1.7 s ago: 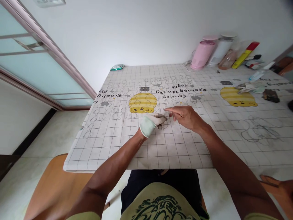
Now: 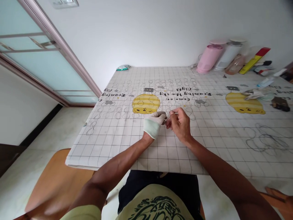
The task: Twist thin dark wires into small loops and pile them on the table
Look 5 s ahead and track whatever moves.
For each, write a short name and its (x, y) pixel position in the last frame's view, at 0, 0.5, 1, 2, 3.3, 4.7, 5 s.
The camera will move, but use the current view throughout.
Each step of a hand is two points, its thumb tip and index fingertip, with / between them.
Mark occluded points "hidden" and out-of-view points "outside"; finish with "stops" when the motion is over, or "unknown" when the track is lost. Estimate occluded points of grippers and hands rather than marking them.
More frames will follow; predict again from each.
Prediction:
thin dark wire: (167, 117) (165, 119) (165, 114) (163, 115) (166, 118) hidden (103, 128)
left hand: (165, 115)/(168, 117) (162, 115)/(164, 118) (157, 108)/(160, 108) (158, 110)/(161, 114) (164, 116)/(165, 123) unknown
right hand: (170, 112)/(171, 116) (167, 116)/(169, 120) (170, 113)/(171, 117) (167, 118)/(163, 115) (168, 115)/(166, 112) (158, 124)/(159, 127) (161, 125)/(161, 127)

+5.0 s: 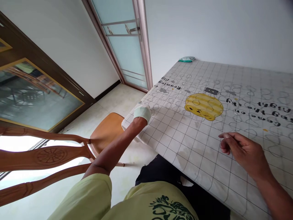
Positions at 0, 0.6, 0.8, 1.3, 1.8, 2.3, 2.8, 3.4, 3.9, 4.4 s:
thin dark wire: hidden hidden hidden hidden hidden outside outside (265, 137) (253, 136) (252, 135)
left hand: (151, 109)/(150, 112) (222, 149)/(217, 149) (238, 156)/(232, 157) (235, 152)/(230, 154) (234, 152)/(229, 153) (248, 160)/(245, 163) (282, 153)/(277, 155) (251, 133)/(255, 139) (243, 139)/(248, 144) (244, 135)/(253, 136)
right hand: (224, 137)/(221, 139) (276, 163)/(265, 166) outside outside unknown

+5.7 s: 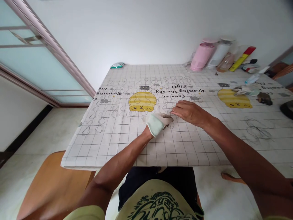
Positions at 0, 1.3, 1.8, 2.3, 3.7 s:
thin dark wire: (171, 116) (175, 118) (176, 115) (173, 114) (109, 126)
left hand: (173, 119)/(171, 123) (174, 118)/(175, 120) (173, 117)/(172, 121) (172, 116)/(167, 123) (144, 152)/(147, 150)
right hand: (173, 113)/(176, 116) (177, 118)/(180, 122) (181, 114)/(177, 110) (176, 112)/(177, 117) (113, 123)/(116, 126)

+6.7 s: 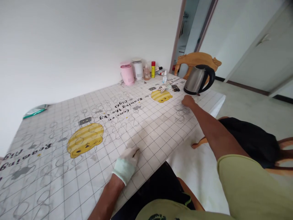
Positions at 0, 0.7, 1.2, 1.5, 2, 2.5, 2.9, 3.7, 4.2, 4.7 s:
thin dark wire: hidden (175, 101) (134, 120) (124, 130) (121, 140) (121, 139) (120, 140) (120, 140) (122, 144) (124, 140)
left hand: (137, 151)/(140, 149) (136, 150)/(140, 148) (130, 133)/(129, 127) (124, 138)/(129, 134) (114, 137)/(118, 132) (118, 141)/(124, 137) (118, 139)/(124, 139) (124, 145)/(124, 147) (126, 151)/(126, 152) (125, 145)/(128, 146)

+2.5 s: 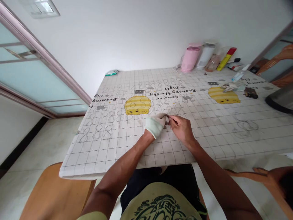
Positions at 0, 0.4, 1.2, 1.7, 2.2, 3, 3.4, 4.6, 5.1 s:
thin dark wire: (168, 117) (169, 118) (170, 117) (170, 122) (172, 119) (165, 120) (161, 126) (159, 132) (155, 133)
left hand: (164, 118)/(170, 117) (167, 116)/(171, 119) (170, 123)/(170, 125) (171, 129)/(170, 130) (172, 124)/(173, 126) (166, 131)/(160, 119) (162, 135)/(160, 124) (157, 134)/(161, 133) (153, 131)/(156, 132)
right hand: (170, 119)/(166, 121) (171, 119)/(169, 126) (174, 113)/(169, 111) (174, 118)/(169, 119) (177, 116)/(171, 117) (170, 115)/(168, 117) (166, 121)/(164, 123) (162, 127)/(160, 129) (161, 128)/(161, 130)

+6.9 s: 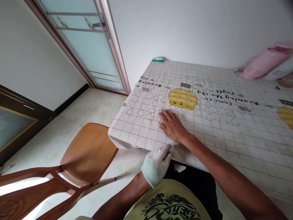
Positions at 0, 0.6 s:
thin dark wire: (161, 117) (167, 117)
left hand: (168, 153)/(172, 147) (202, 160)/(206, 153)
right hand: (159, 125)/(158, 112) (221, 144)/(217, 132)

